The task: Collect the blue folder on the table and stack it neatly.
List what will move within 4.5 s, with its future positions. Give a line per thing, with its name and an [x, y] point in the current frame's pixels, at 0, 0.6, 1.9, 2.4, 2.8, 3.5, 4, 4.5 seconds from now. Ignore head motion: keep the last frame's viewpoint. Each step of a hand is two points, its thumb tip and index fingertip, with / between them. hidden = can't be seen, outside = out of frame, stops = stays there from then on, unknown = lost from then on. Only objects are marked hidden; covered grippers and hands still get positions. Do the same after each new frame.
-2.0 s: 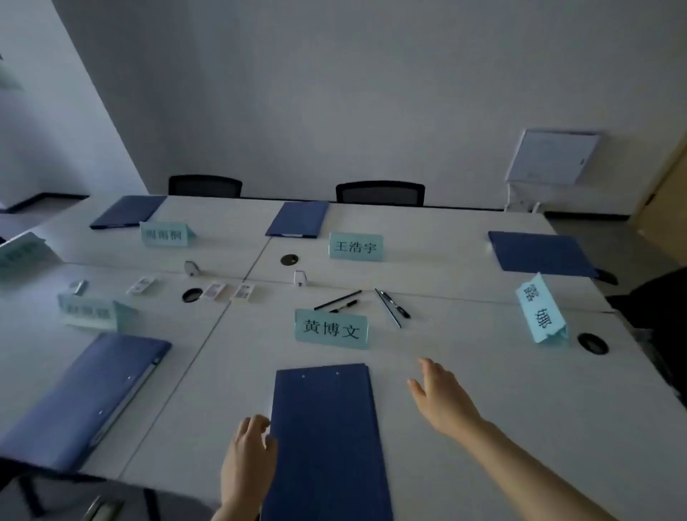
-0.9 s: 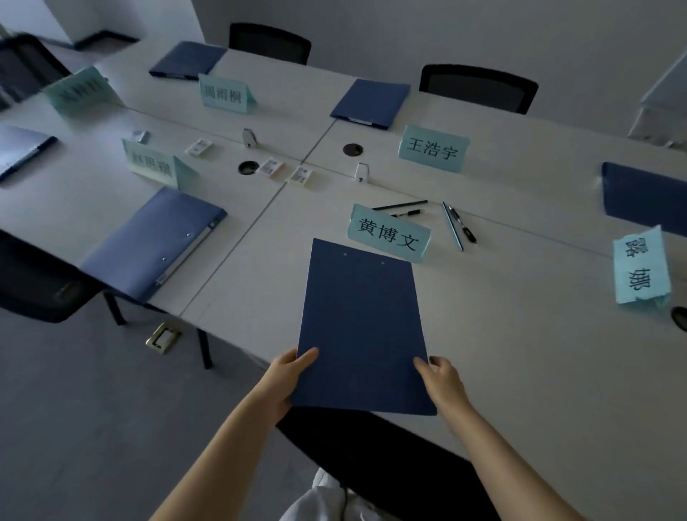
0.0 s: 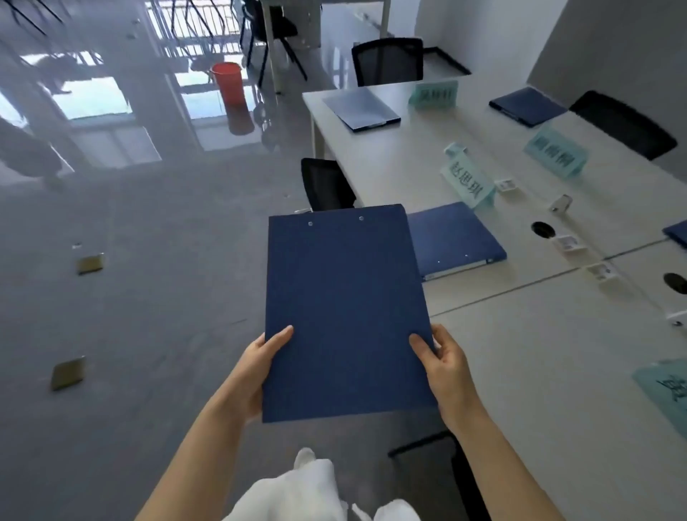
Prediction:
blue folder: [343, 312] [279, 234] [262, 168] [188, 129] hidden hidden hidden hidden
blue folder: [449, 238] [449, 238] [379, 160] [248, 152] [227, 124] [215, 83] [233, 67] [267, 50]
left hand: [296, 328]/[305, 329] [253, 237]/[256, 244] [245, 161]/[249, 170] [198, 135]/[210, 158] [199, 112]/[206, 124] [193, 60]/[201, 66] [215, 47]/[220, 55] [254, 30]/[256, 39]
right hand: [413, 335]/[407, 330] [374, 267]/[369, 271] [351, 177]/[360, 193] [279, 166]/[281, 160] [265, 124]/[265, 121] [243, 78]/[251, 88] [250, 59]/[259, 65] [303, 58]/[298, 66]

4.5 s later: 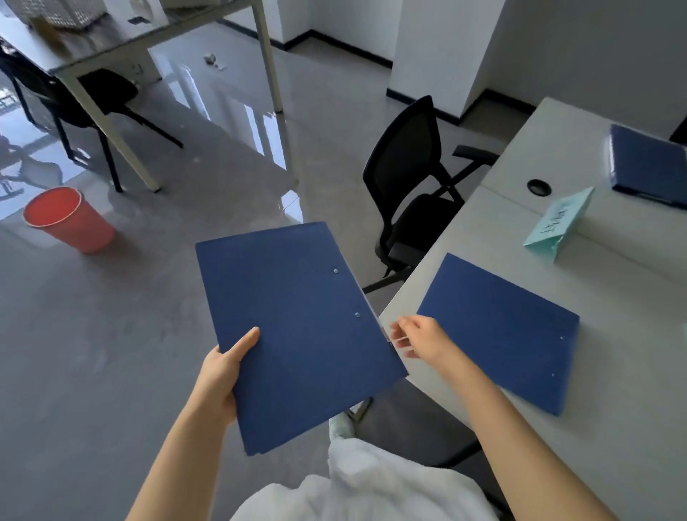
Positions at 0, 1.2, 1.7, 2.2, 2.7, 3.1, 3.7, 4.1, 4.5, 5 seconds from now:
blue folder: [297, 333] [264, 170] [272, 162] [283, 150] hidden hidden hidden hidden hidden hidden
blue folder: [502, 328] [439, 316] [440, 309] [430, 182] [304, 167] [281, 128] [311, 86] [361, 50] [405, 42] [474, 20]
left hand: [261, 329]/[263, 331] [254, 170]/[256, 179] [262, 160]/[264, 170] [271, 146]/[275, 159] [250, 110]/[263, 140] [241, 81]/[249, 97] [279, 32]/[287, 47] [341, 10]/[344, 19] outside/[394, 7] outside
right hand: [399, 318]/[394, 336] [359, 302]/[358, 310] [375, 284]/[382, 283] [367, 186]/[380, 197] [328, 190]/[327, 177] [302, 137]/[304, 141] [332, 66]/[333, 75] [385, 29]/[387, 38] [431, 21]/[425, 29] [501, 6]/[494, 9]

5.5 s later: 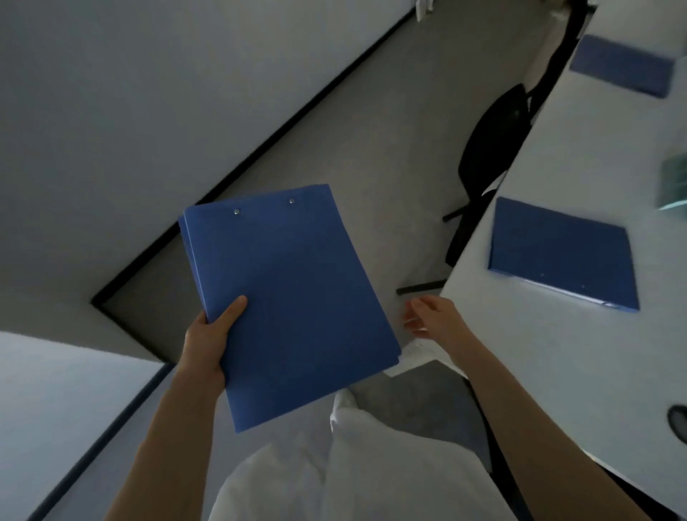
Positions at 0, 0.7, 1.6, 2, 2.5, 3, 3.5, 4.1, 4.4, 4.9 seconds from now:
blue folder: [288, 301] [360, 135] [412, 120] [411, 122] [408, 119] hidden hidden hidden hidden hidden
blue folder: [564, 254] [561, 250] [524, 256] [534, 251] [517, 140] [420, 115] [421, 65] [466, 28] [501, 3] [512, 3]
left hand: [246, 296]/[238, 295] [342, 109]/[334, 118] [403, 90]/[396, 100] [404, 91]/[396, 103] [415, 80]/[406, 97] [410, 59]/[398, 78] [419, 4]/[408, 20] outside outside outside
right hand: [414, 302]/[405, 308] [466, 247]/[499, 246] [466, 240]/[460, 252] [496, 226]/[499, 235] [498, 157]/[506, 149] [464, 118]/[466, 121] [459, 47]/[466, 59] outside/[507, 16] [565, 3]/[557, 8] [569, 54]/[581, 58]

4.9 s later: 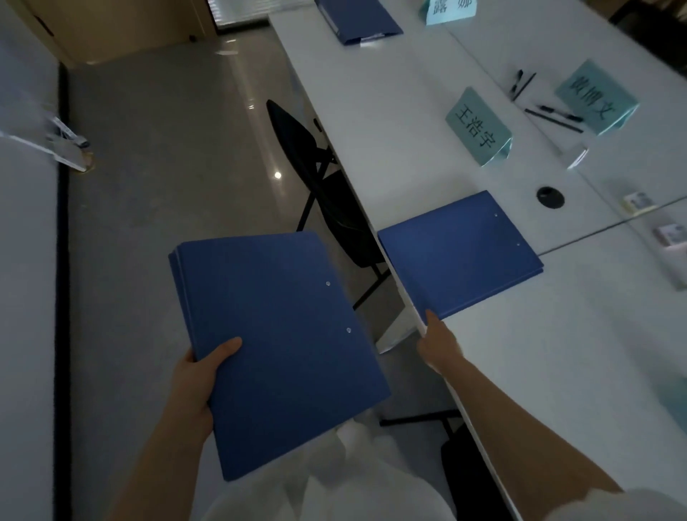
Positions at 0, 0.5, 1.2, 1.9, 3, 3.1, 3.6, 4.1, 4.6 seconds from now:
blue folder: [277, 347] [273, 311] [226, 283] [91, 167] hidden hidden hidden hidden hidden
blue folder: [459, 254] [454, 277] [383, 191] [206, 198] [173, 44] [174, 33] [228, 0] outside outside
left hand: [243, 338]/[227, 332] [240, 296]/[227, 292] [186, 267]/[183, 266] [92, 175]/[127, 204] [107, 0]/[121, 10] outside/[125, 1] outside outside outside
right hand: [423, 338]/[430, 312] [422, 345]/[428, 347] [370, 270]/[375, 246] [236, 211]/[247, 201] outside outside outside outside outside

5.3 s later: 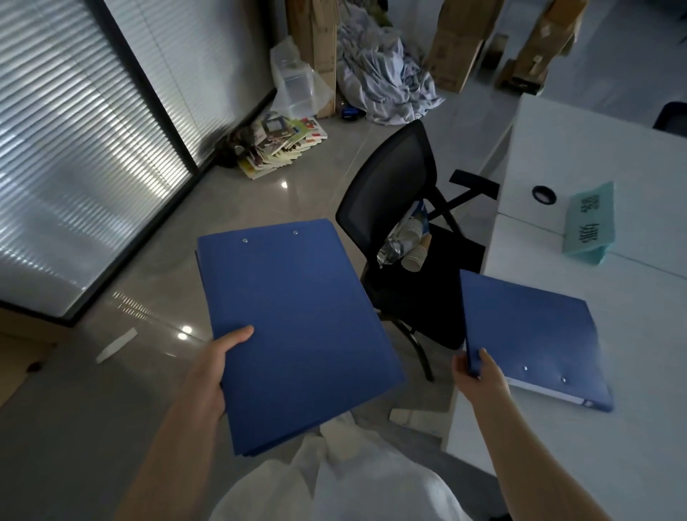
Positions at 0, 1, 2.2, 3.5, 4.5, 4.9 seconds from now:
blue folder: [295, 331] [224, 206] hidden hidden hidden hidden
blue folder: [534, 338] [320, 249] [316, 115] [449, 45] [592, 88] [604, 111]
left hand: [257, 330]/[259, 326] [253, 240]/[258, 245] [280, 69]/[284, 77] outside [624, 18]/[624, 31] [648, 37]/[664, 55]
right hand: [480, 348]/[471, 352] [389, 269]/[378, 254] [346, 84]/[347, 87] [478, 14]/[477, 21] [624, 43]/[612, 52] [611, 63]/[622, 66]

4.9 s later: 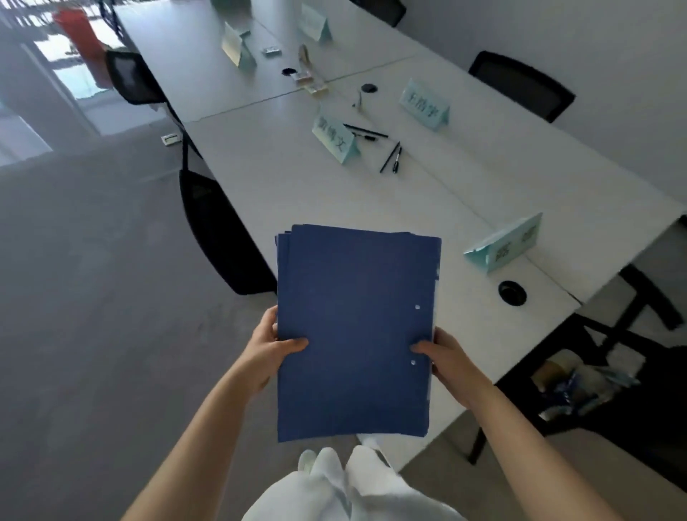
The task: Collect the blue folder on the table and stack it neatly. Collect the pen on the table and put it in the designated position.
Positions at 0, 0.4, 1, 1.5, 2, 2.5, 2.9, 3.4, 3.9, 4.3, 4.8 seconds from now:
blue folder: [356, 333] [409, 318] [395, 340] [409, 320] [394, 349] [398, 348] [422, 359] [422, 359] [422, 359] hidden hidden
dark blue pencil: [390, 157] [390, 157] [390, 157] [390, 157] [390, 157] [390, 157] [390, 157] [390, 157] [390, 157] [401, 147] [404, 145]
black pen: [397, 160] [397, 160] [397, 160] [397, 160] [397, 160] [397, 160] [397, 160] [397, 160] [397, 160] [397, 160] [412, 157]
left hand: [310, 346]/[300, 309] [363, 312]/[363, 253] [362, 340]/[361, 299] [379, 314]/[384, 264] [379, 314]/[382, 287] [376, 311]/[382, 288] [363, 288]/[368, 279] [305, 228]/[315, 231] [374, 149]/[379, 150] [396, 157]/[392, 154] [394, 156]/[392, 154]
right hand: [411, 349]/[400, 333] [454, 355]/[478, 319] [436, 381]/[468, 346] [451, 349]/[484, 324] [434, 373]/[435, 370] [439, 368]/[443, 364] [464, 345]/[490, 348] [370, 267]/[381, 265] [417, 169]/[415, 173] [411, 149]/[413, 154] [412, 166]/[419, 164]

